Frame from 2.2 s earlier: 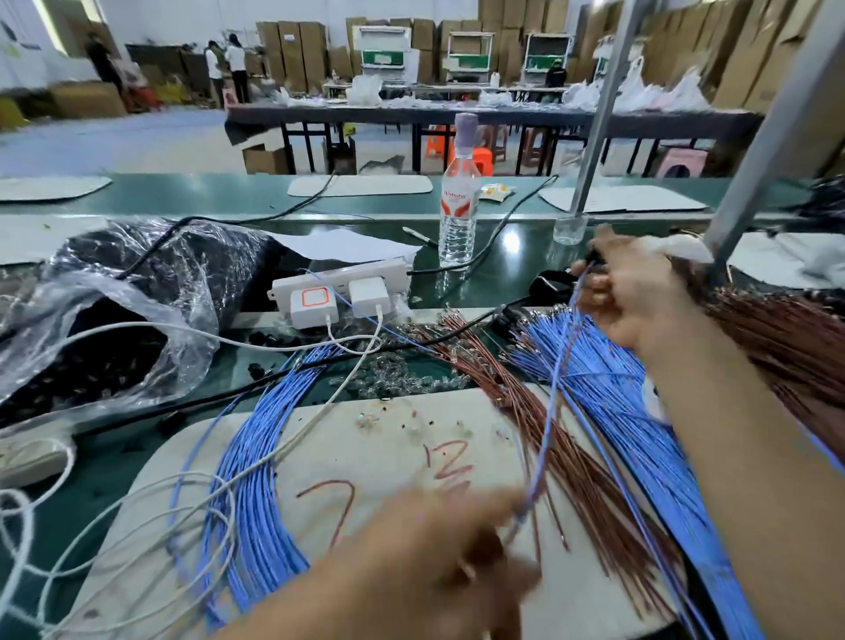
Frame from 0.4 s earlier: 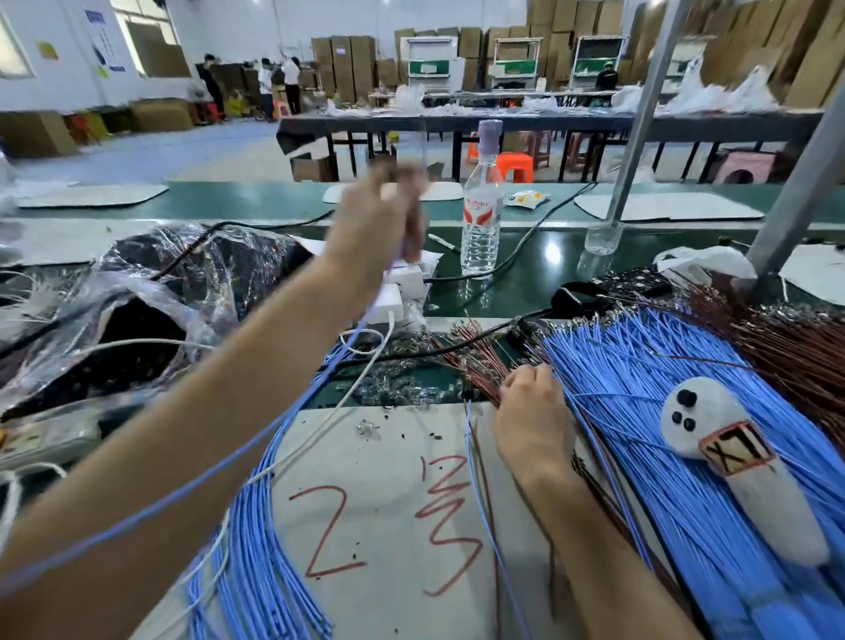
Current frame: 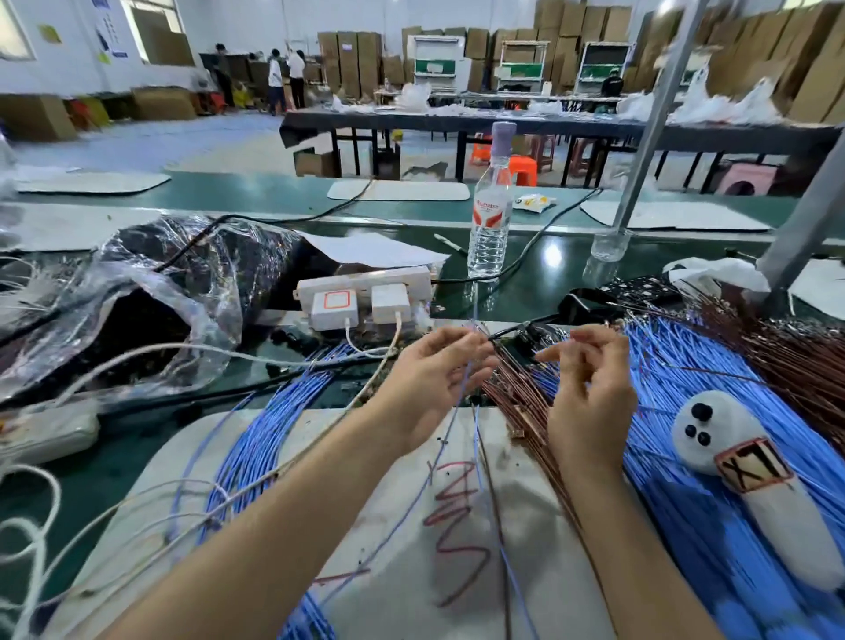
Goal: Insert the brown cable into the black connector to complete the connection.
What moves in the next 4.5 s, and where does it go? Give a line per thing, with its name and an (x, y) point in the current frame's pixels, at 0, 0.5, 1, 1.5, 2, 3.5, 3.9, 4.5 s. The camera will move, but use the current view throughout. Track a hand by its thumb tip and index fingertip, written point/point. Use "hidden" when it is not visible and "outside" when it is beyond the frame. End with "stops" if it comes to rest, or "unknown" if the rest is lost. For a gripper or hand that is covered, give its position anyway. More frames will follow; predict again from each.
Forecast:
single blue wire: (433, 468) (434, 456) (469, 421) (519, 452) (520, 418) (580, 386) (553, 352) (562, 344)
single brown wire: (548, 338) (502, 374) (477, 385) (523, 350) (519, 355) (575, 390) (558, 386) (542, 380)
left hand: (480, 343)/(480, 345) (491, 311)/(493, 315) (445, 359)/(450, 333) (256, 353)/(274, 349) (286, 344)/(284, 350) (459, 438)/(464, 467) (458, 428)/(458, 456) (448, 421)/(457, 437)
right hand: (565, 339)/(568, 332) (474, 389)/(452, 390) (463, 399)/(456, 423) (501, 369)/(515, 396) (506, 370)/(513, 414) (647, 350)/(601, 356) (545, 365)/(521, 368) (472, 397)/(460, 402)

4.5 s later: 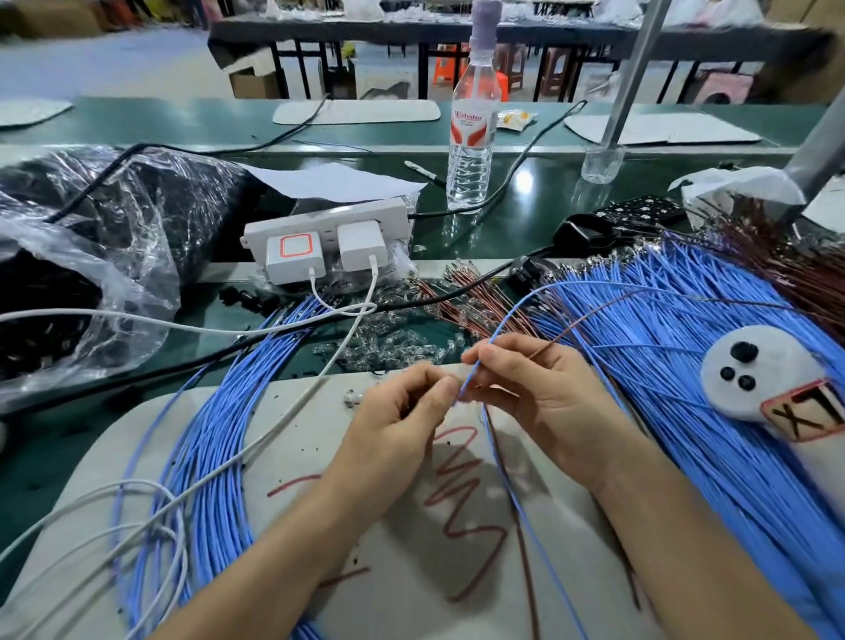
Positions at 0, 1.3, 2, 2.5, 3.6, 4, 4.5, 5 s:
single blue wire: (594, 282) (599, 245) (612, 293) (611, 311) (601, 368) (443, 300) (333, 376) (320, 369)
single brown wire: (568, 330) (556, 368) (526, 344) (508, 368) (535, 452) (603, 392) (524, 477) (489, 376)
small black connector: hidden (442, 381) (437, 382) (444, 389) (471, 357) (610, 308) (453, 368) (442, 373)
left hand: (453, 386)/(465, 405) (459, 396)/(448, 371) (461, 386)/(441, 379) (463, 395)/(449, 378) (410, 379)/(437, 371) (267, 332)/(284, 304) (448, 374)/(458, 347) (437, 372)/(443, 355)
right hand: (481, 356)/(466, 363) (491, 333)/(480, 341) (477, 344)/(466, 348) (450, 371)/(437, 368) (480, 347)/(476, 350) (616, 287)/(614, 301) (440, 368)/(451, 355) (423, 398)/(439, 362)

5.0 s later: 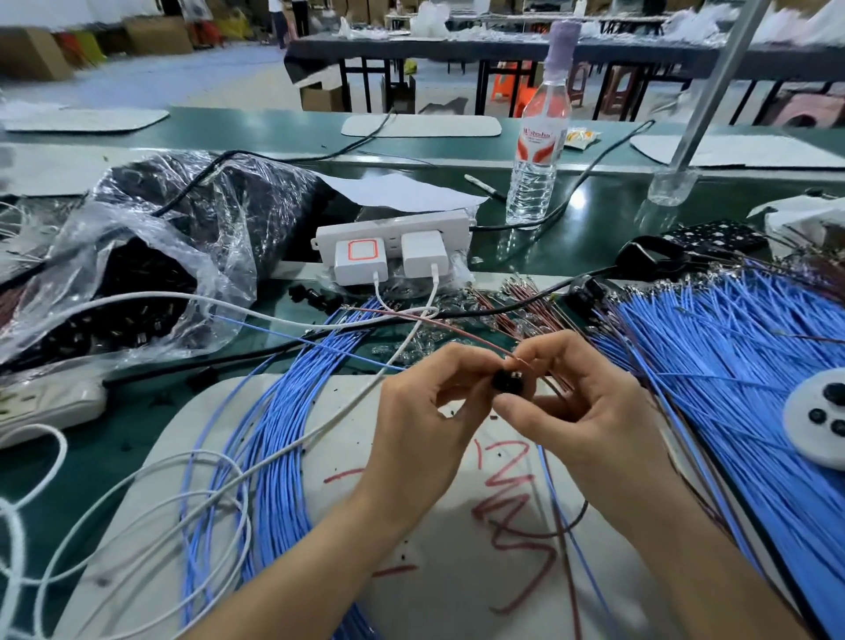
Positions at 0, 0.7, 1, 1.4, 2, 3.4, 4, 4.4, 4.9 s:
single blue wire: (389, 367) (416, 360) (421, 359) (423, 354) (428, 357) (378, 311) (408, 338) (418, 341) (404, 346)
single brown wire: (557, 389) (565, 387) (544, 390) (544, 392) (563, 406) (544, 390) (491, 235) (475, 241) (466, 249)
left hand: (498, 381)/(509, 365) (503, 385)/(510, 370) (492, 389)/(506, 383) (494, 385)/(506, 377) (504, 384)/(517, 383) (398, 309)/(402, 294) (509, 404)/(497, 389) stops
right hand: (487, 405)/(507, 370) (489, 404)/(507, 383) (490, 402)/(506, 385) (493, 400)/(509, 384) (500, 397)/(519, 383) (540, 373)/(523, 390) (573, 341)/(566, 349) (550, 346)/(557, 359) (542, 349)/(551, 367)

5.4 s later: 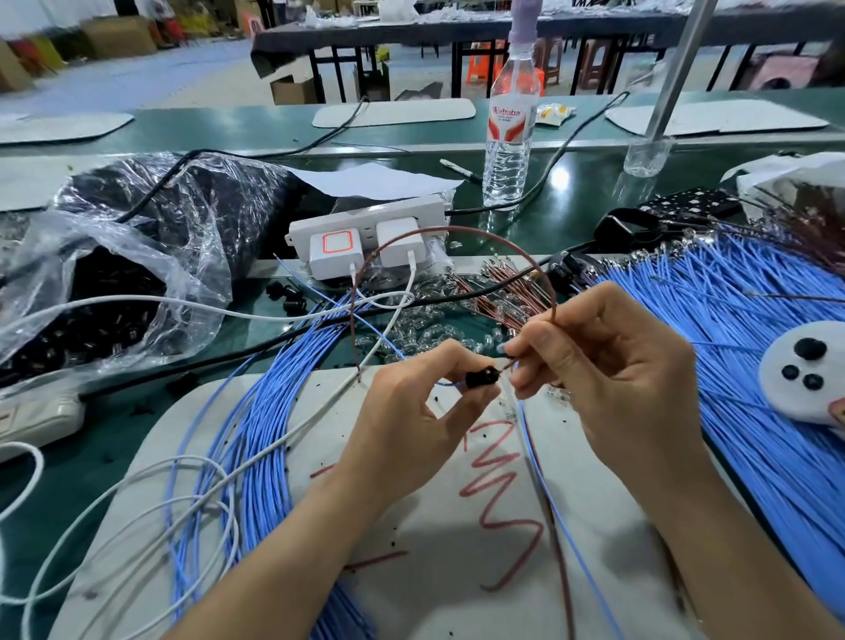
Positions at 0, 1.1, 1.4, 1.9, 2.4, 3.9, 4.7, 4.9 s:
single blue wire: (379, 335) (365, 334) (356, 328) (389, 322) (420, 347) (394, 333) stops
single brown wire: (442, 228) (409, 240) (397, 284) (436, 388) (455, 428) (463, 515) (474, 519) (477, 523)
small black connector: (482, 377) (469, 357) (451, 341) (368, 309) (395, 321) (500, 380) (495, 377) (494, 377)
left hand: (491, 379)/(484, 370) (491, 370)/(472, 362) (476, 353)/(443, 350) (369, 300)/(361, 296) (410, 320)/(403, 316) (508, 380)/(495, 363) (498, 375)/(485, 369) (499, 378)/(486, 369)
right hand: (533, 317)/(538, 337) (472, 367)/(480, 345) (452, 389)/(461, 364) (494, 514)/(506, 518) (463, 491)/(492, 497) (479, 386)/(487, 385) (491, 377)/(474, 377) (485, 377)/(476, 378)

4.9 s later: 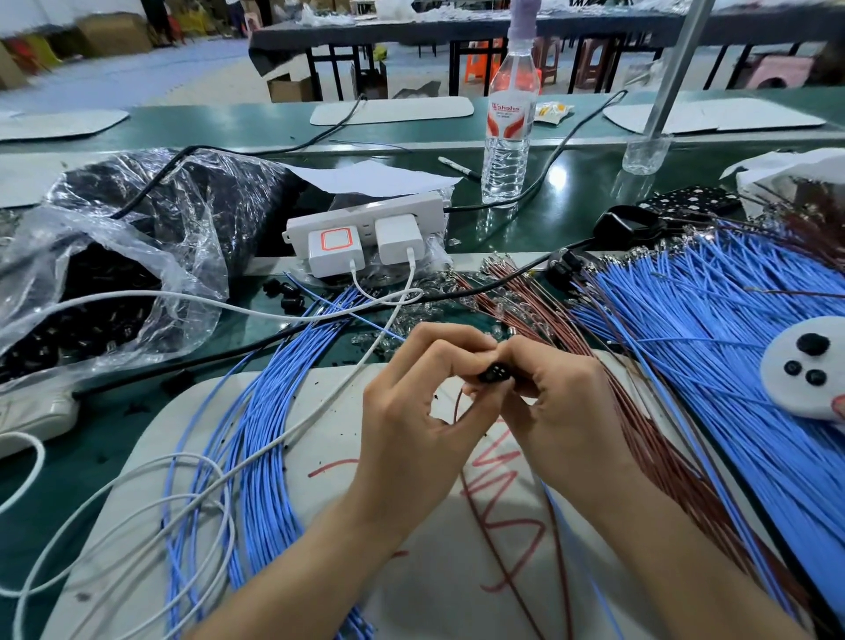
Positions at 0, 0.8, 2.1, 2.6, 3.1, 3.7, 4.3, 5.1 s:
single blue wire: (392, 335) (343, 323) (400, 335) (364, 365) (363, 371) (362, 371) (356, 374) (397, 356)
single brown wire: (478, 521) (472, 509) (475, 513) (427, 536) stops
small black connector: (495, 373) (415, 320) (484, 362) (499, 380) (505, 385) (505, 380) (500, 377) (494, 372)
small clear bulb: hidden hidden (506, 352) (520, 369) (518, 377) (515, 372) (509, 371) (510, 364)
left hand: (500, 374)/(487, 365) (432, 324)/(426, 317) (485, 372)/(487, 348) (515, 392)/(510, 366) (528, 398)/(514, 386) (516, 393)/(502, 389) (507, 390)/(499, 378) (494, 375)/(504, 362)
right hand: (486, 374)/(476, 375) (492, 334)/(464, 303) (515, 346)/(515, 347) (516, 362)/(517, 365) (523, 361)/(512, 369) (517, 356)/(506, 359) (518, 373)/(502, 358) (510, 344)/(516, 353)

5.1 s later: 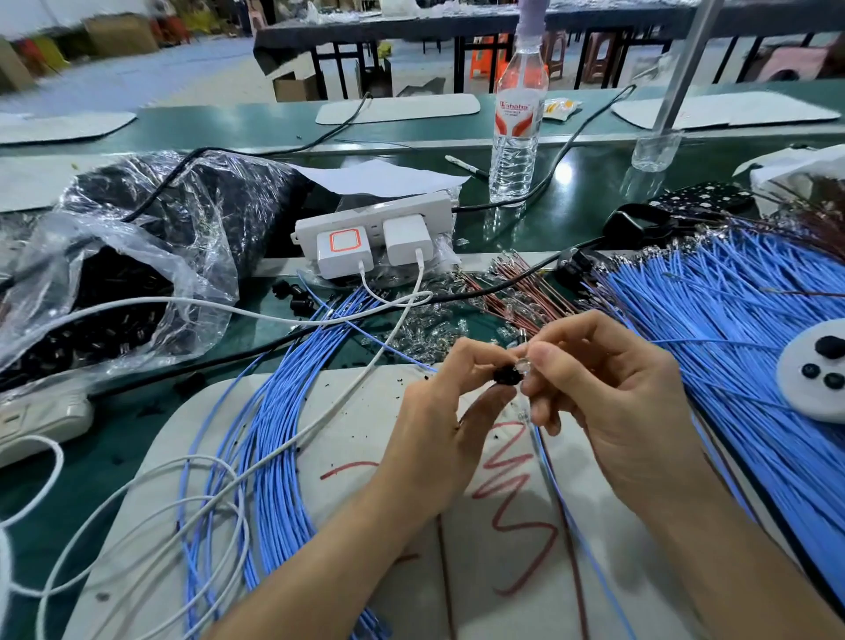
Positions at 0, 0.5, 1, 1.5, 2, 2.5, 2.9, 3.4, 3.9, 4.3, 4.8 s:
single blue wire: (409, 359) (380, 373) (380, 375) (380, 377) (395, 373) (390, 375) (499, 352) (478, 347) (506, 542) (456, 512) (462, 474)
single brown wire: (441, 541) (425, 553) (422, 552) (420, 563) (428, 562) (420, 562) (433, 411) (478, 350) (484, 540) (434, 510) (450, 483)
small black connector: (507, 375) (513, 382) (516, 380) (518, 388) (527, 368) (521, 369) (691, 287) (710, 306) (525, 340) (463, 337) (462, 344)
small clear bulb: (524, 367) (529, 377) (531, 374) (531, 384) (542, 364) hidden hidden hidden hidden hidden hidden
connector with blue and brown leads: (561, 499) (561, 499) (561, 499) (561, 499) (561, 499) (561, 499) (561, 499) (561, 499) (561, 499) (558, 492) (659, 322)
left hand: (506, 378)/(517, 365) (522, 392)/(524, 368) (525, 390)/(525, 373) (532, 406)/(517, 390) (532, 374)/(537, 350) (527, 376)/(531, 355) (487, 357)/(496, 327) (461, 360)/(472, 344) (528, 435)/(515, 365) (478, 355)/(475, 319) (475, 353)/(489, 334)
right hand: (524, 347)/(530, 356) (524, 359)/(533, 370) (534, 360)/(542, 373) (529, 378)/(540, 389) (549, 344)/(508, 357) (538, 347)/(492, 382) (708, 273)/(670, 275) (713, 283)/(719, 300) (532, 361)/(531, 322) (516, 421)/(539, 414) (616, 160)/(621, 179)

